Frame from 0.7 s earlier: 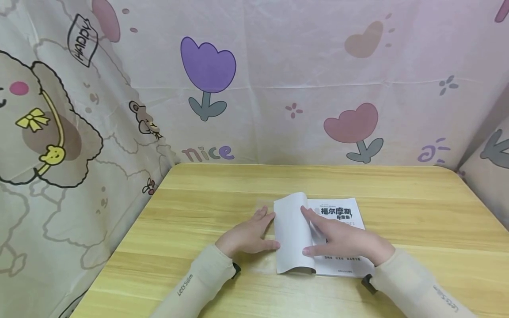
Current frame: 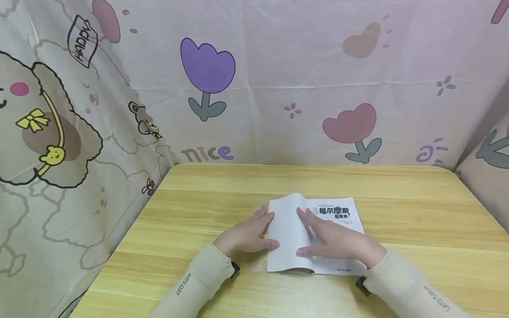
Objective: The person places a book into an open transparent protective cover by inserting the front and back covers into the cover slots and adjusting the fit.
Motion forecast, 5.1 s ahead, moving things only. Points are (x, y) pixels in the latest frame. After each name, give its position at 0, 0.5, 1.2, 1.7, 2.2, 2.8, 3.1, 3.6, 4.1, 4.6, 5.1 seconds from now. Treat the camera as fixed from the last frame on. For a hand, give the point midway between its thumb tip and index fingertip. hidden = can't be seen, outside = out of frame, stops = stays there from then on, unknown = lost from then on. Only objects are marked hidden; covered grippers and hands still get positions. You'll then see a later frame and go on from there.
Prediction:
transparent plastic book cover: hidden hidden (256, 259) (254, 260) (253, 261) (299, 272) (299, 274) (299, 274) (299, 274) hidden hidden

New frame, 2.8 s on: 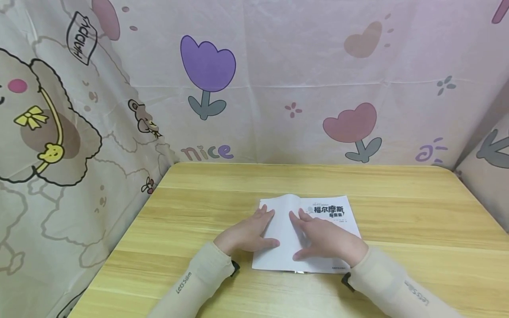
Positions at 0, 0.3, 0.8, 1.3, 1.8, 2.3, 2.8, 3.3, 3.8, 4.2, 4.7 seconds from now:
right hand: (288, 238) (286, 239) (285, 240) (303, 223) (331, 213) (331, 214) (332, 214) (332, 214) (331, 214) (332, 212) (343, 197)

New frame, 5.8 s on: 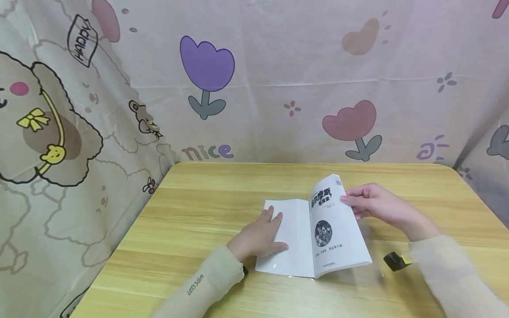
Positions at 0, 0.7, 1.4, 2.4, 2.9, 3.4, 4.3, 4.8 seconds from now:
white-paged paperback book: (312, 235) (309, 235) (302, 236) (294, 235) (290, 236) (286, 238) (281, 239) (280, 239)
transparent plastic book cover: hidden (347, 272) (326, 244) stops
right hand: (337, 204) (323, 202) (308, 204) (289, 204) (283, 207) (278, 209) (273, 210) (272, 210)

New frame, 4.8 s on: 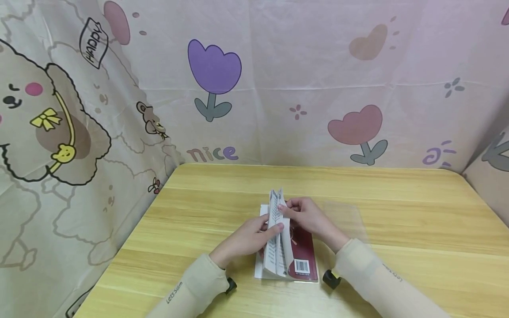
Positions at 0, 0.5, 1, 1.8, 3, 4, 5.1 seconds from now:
white-paged paperback book: (284, 243) (284, 243) (285, 241) (293, 238) stops
left hand: (278, 223) (279, 224) (277, 226) (268, 226) (248, 220) (274, 209) (306, 209)
right hand: (276, 214) (276, 212) (280, 211) (299, 210) (319, 210) (318, 210) (316, 217)

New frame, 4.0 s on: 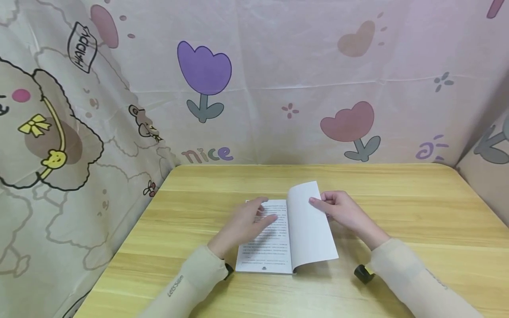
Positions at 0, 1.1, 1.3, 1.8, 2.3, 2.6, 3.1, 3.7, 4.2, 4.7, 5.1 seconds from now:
transparent plastic book cover: (344, 247) (344, 247) (344, 247) (331, 253) (326, 235) stops
left hand: (268, 209) (300, 207) (300, 208) (298, 209) (296, 212) (294, 214) (293, 216) (297, 220) stops
right hand: (312, 208) (310, 215) (311, 217) (321, 231) stops

